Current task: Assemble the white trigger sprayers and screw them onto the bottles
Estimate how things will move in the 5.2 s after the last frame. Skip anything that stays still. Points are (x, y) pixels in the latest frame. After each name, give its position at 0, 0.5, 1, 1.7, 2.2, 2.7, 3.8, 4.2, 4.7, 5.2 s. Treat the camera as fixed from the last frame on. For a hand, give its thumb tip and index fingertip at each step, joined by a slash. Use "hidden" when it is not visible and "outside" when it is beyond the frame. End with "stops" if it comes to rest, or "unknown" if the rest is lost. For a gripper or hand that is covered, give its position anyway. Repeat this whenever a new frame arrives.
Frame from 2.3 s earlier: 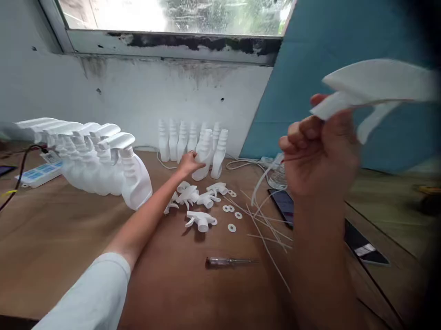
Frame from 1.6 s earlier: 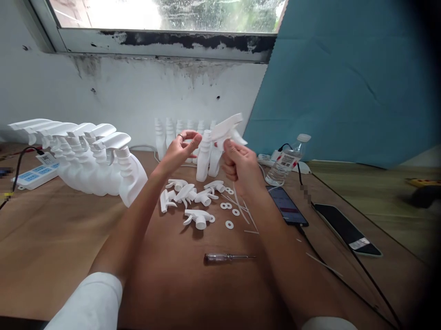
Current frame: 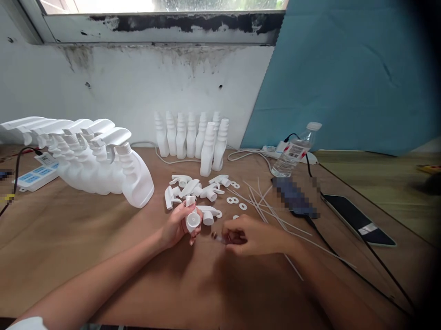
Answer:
clear-handled screwdriver: (229, 237) (232, 215) (226, 232) (229, 230) (232, 232) (232, 215) (217, 211) (217, 213) (238, 195) (262, 194)
white trigger sprayer head: (192, 216) (193, 212) (195, 213) (191, 218) (194, 219) (193, 218) (193, 219) (192, 219) (185, 209) (185, 211)
left hand: (197, 205)/(196, 212) (196, 202)/(195, 208) (199, 203)/(195, 203) (199, 205)/(195, 211) (200, 205)/(195, 211) (201, 207)/(197, 213) (201, 207)/(198, 212) (199, 206)/(197, 213) (189, 201)/(188, 202) (183, 219)/(191, 209)
right hand: (233, 247)/(232, 247) (227, 218)/(223, 215) (226, 236)/(214, 231) (229, 235)/(219, 234) (228, 237)/(219, 238) (232, 220)/(227, 222) (228, 210)/(224, 212) (226, 212)/(223, 214) (246, 194)/(241, 194) (256, 186)/(253, 198)

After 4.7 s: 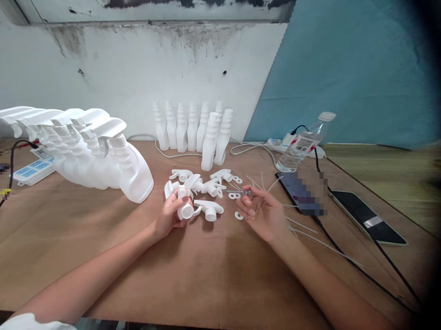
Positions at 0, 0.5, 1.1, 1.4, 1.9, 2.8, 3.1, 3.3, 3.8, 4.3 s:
clear-handled screwdriver: (243, 192) (266, 191) (267, 192) (271, 201) (269, 144) (292, 152) (303, 156) (310, 158) outside outside
white trigger sprayer head: (185, 205) (185, 208) (187, 222) stops
white plastic bottle: (135, 173) (135, 173) (135, 173) (133, 174) (205, 160) (220, 218) (188, 212) (175, 223) (183, 137) (195, 141)
white trigger sprayer head: (110, 128) (110, 128) (110, 128) (110, 128) (250, 114) (347, 128) (355, 144) outside hidden hidden
thin white dip tube: hidden hidden hidden hidden hidden hidden hidden (344, 177) outside (340, 170)
left hand: (189, 198)/(188, 198) (183, 215)/(191, 205) (160, 201)/(159, 189) (142, 189)/(120, 177) (188, 179)/(178, 165) (185, 195)/(195, 190) unknown
right hand: (250, 190)/(244, 191) (261, 182)/(257, 194) (259, 183)/(254, 195) (262, 183)/(263, 201) (226, 146)/(239, 137) (335, 150)/(264, 126) (358, 165)/(248, 124) unknown

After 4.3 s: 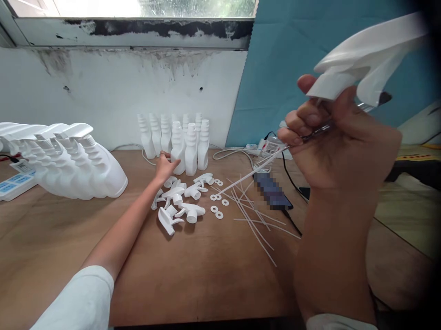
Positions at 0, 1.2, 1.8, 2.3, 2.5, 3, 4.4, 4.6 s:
clear-handled screwdriver: (331, 126) (232, 161) (305, 145) hidden hidden hidden (337, 240) hidden
white trigger sprayer head: (365, 57) (192, 148) (129, 121) (147, 129) (149, 130) (143, 129) (112, 108) (113, 108)
thin white dip tube: (262, 166) hidden (288, 180) (257, 213) (253, 215) hidden hidden hidden
thin white dip tube: (279, 227) (279, 227) (279, 227) (279, 227) (279, 227) (279, 227) (298, 245) hidden
left hand: (180, 160)/(171, 157) (201, 154)/(192, 156) (142, 119)/(134, 124) (155, 124)/(152, 135) (154, 123)/(153, 134) (151, 121)/(149, 133) (91, 95)/(103, 115) (91, 95)/(103, 115)
right hand: (338, 78)/(308, 82) (200, 152)/(225, 169) (272, 128)/(276, 144) (250, 181)/(249, 184) (248, 180)/(247, 181) (257, 167)/(258, 171) (328, 252)/(331, 259) unknown

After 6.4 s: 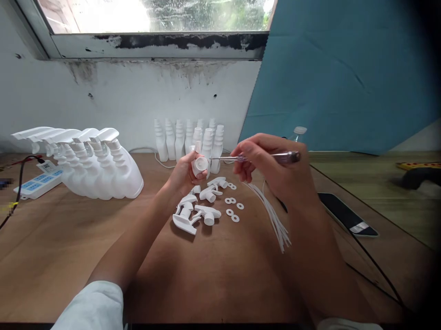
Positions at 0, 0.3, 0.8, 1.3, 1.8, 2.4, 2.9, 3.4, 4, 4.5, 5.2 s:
clear-handled screwdriver: (260, 158) (253, 162) (238, 182) (245, 178) (255, 161) (249, 162) (246, 174) (258, 199) (256, 198) (260, 197) (253, 159)
white trigger sprayer head: (199, 164) (202, 164) (201, 161) (197, 161) (203, 164) (203, 165) (190, 168) (186, 191) (178, 194) stops
white plastic bottle: (127, 174) (127, 174) (127, 174) (127, 174) (127, 174) (127, 174) (127, 174) (127, 174) (127, 174) (130, 174) (162, 186)
white trigger sprayer head: (105, 135) (105, 135) (105, 135) (105, 135) (105, 135) (105, 135) (105, 135) (105, 135) (105, 135) (106, 135) (157, 133)
white ring washer: hidden hidden hidden hidden hidden (204, 164) (226, 173) (242, 207) (240, 213) stops
left hand: (203, 155)/(199, 163) (206, 156)/(202, 163) (205, 154)/(199, 161) (202, 154)/(196, 166) (207, 162)/(201, 166) (209, 163)/(207, 164) (200, 168)/(193, 167) (181, 197)/(187, 188) (145, 171)/(149, 161) (114, 132)/(98, 119) (154, 131)/(145, 118)
right hand: (245, 141)/(238, 159) (233, 153)/(234, 165) (218, 168)/(242, 188) (242, 157)/(239, 179) (249, 140)/(243, 162) (246, 141)/(238, 161) (256, 162)/(251, 173) (257, 182)/(256, 196) (246, 189)/(245, 203) (255, 184)/(251, 198) (232, 154)/(231, 159)

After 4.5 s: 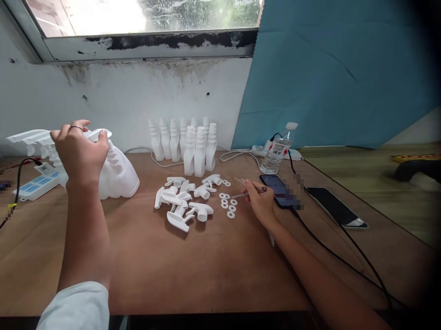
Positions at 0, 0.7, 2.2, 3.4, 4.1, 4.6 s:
clear-handled screwdriver: (251, 192) (236, 155) (264, 140) (338, 128) (276, 142) (230, 158)
white plastic bottle: (122, 173) (136, 181) (192, 188) (171, 150) (175, 143) (175, 143)
white trigger sprayer head: (98, 136) (142, 132) (242, 114) (416, 57) (234, 121) (193, 152)
thin white dip tube: hidden hidden hidden (331, 139) (260, 187) (232, 188)
left hand: (105, 133)/(90, 121) (139, 130)/(128, 119) (190, 199)/(202, 177) (171, 160)/(163, 150) (170, 138)/(165, 136) (199, 149)/(194, 147)
right hand: (246, 180)/(243, 193) (215, 151)/(217, 156) (231, 142)/(231, 135) outside/(383, 91) (247, 126)/(263, 149) (197, 156)/(212, 169)

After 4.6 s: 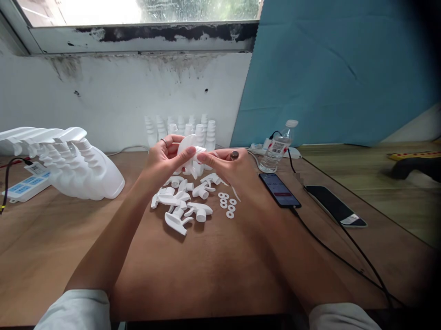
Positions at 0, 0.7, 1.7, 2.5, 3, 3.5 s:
clear-handled screwdriver: (231, 158) (249, 172) (226, 170) (214, 180) (225, 168) (228, 164)
white trigger sprayer head: (191, 150) (180, 157) (190, 169) (182, 166) (182, 167) (185, 170)
thin white dip tube: (233, 189) (262, 203) hidden hidden hidden hidden
left hand: (198, 148)/(192, 145) (180, 141)/(179, 150) (197, 159)/(190, 165) (183, 152)/(176, 161) (188, 155)/(184, 161) (194, 158)/(192, 164)
right hand: (196, 155)/(211, 169) (241, 180)/(242, 182) (210, 165)/(215, 175) (197, 172)/(207, 182) (208, 161)/(219, 172) (211, 155)/(219, 166)

